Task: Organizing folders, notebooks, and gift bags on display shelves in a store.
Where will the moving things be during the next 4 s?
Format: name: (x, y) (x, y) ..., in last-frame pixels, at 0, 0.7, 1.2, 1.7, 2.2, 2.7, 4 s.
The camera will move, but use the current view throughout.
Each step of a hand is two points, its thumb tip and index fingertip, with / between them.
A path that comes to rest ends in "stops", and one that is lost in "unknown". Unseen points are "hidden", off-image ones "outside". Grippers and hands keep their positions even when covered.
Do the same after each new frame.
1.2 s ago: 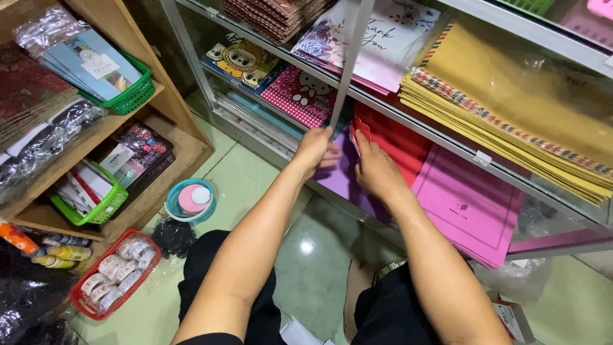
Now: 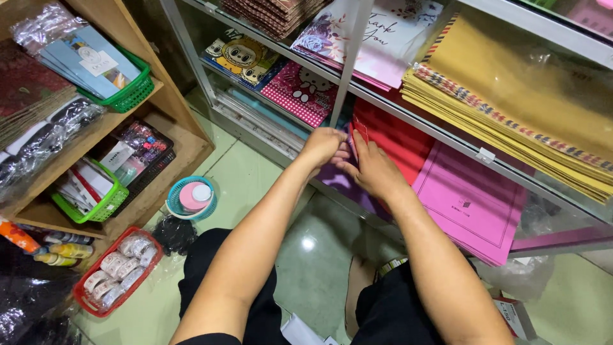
left hand: (344, 136)/(348, 141) (336, 161)/(325, 162) (335, 137)/(341, 147) (329, 172)/(319, 166) (333, 151)/(332, 156) (336, 139)/(330, 146) (336, 134)/(337, 142)
right hand: (342, 166)/(356, 132) (355, 167)/(357, 132) (359, 164)/(357, 131) (358, 165)/(354, 131) (340, 165)/(354, 133) stops

